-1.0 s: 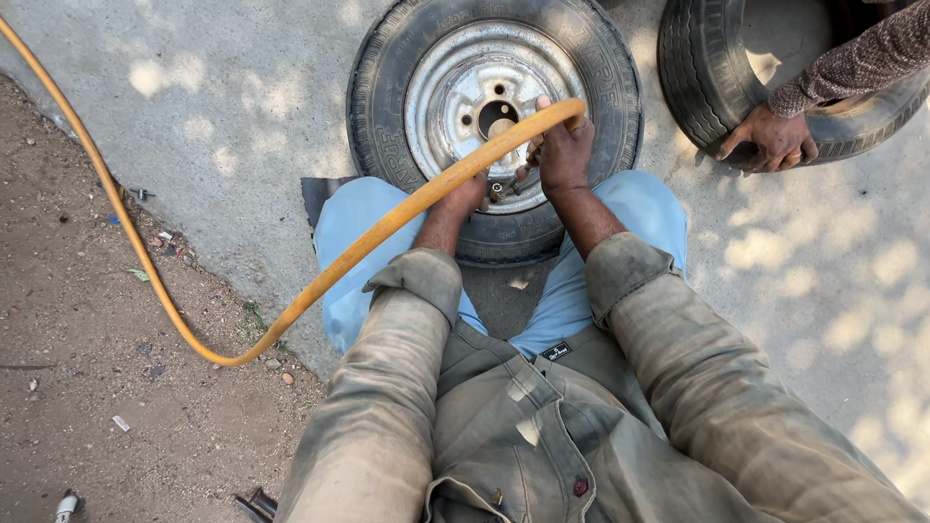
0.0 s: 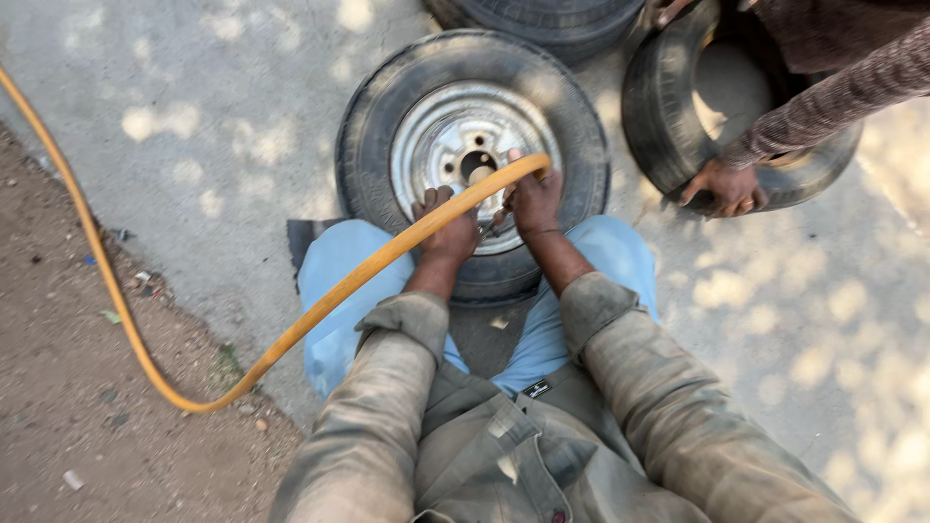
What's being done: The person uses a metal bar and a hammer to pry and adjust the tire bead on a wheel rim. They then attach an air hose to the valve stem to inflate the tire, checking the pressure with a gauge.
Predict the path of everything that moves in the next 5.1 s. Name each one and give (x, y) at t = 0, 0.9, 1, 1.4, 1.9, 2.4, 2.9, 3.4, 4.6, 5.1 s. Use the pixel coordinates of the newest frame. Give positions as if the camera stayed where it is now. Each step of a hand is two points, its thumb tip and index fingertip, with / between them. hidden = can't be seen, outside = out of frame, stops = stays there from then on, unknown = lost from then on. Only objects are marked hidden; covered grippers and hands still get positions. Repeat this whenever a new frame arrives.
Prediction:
orange air hose: (302, 325) (306, 325) (305, 330) (303, 323) (316, 343) (297, 328) (308, 329) stops
thin metal valve tool: hidden hidden hidden (417, 188) (425, 191) (416, 187) (408, 183) (398, 179) (410, 187) (409, 205)
left hand: (472, 212)/(467, 206) (473, 193)/(466, 191) (471, 191)/(466, 191) (380, 152)/(407, 155) (398, 164)/(421, 178) (482, 196)/(478, 183) (468, 175)/(468, 167) (366, 157)/(396, 167) (379, 161)/(402, 156) (385, 178)/(413, 181)

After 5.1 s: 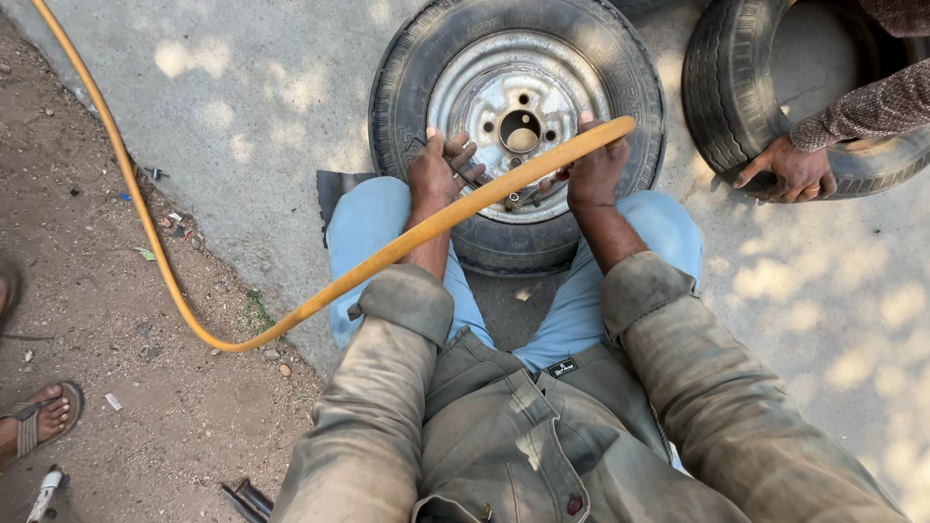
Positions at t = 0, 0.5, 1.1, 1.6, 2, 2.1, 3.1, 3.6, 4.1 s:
orange air hose: (341, 286) (352, 298) (331, 303) (319, 353) (344, 339) (365, 321) (356, 312) (360, 309) (352, 310)
thin metal valve tool: (449, 164) (430, 147) (291, 119) (61, 180) (134, 164) (329, 136) hidden hidden hidden
dial pressure gauge with red handle: hidden hidden outside outside (30, 134) (207, 5) (464, 125) (463, 129) (463, 140)
left hand: (427, 133)/(456, 139) (415, 113)/(444, 118) (226, 87)/(261, 72) outside (128, 107)/(212, 110) (352, 75)/(381, 87) (487, 132)/(488, 138) (486, 129)/(493, 148) (486, 141)/(492, 154)
right hand: (587, 117)/(576, 134) (569, 127)/(567, 160) (566, 123)/(563, 155) (563, 118)/(567, 153) (595, 119)/(587, 151) (602, 116)/(587, 138) (578, 124)/(574, 156) (582, 120)/(575, 151) (570, 124)/(566, 155)

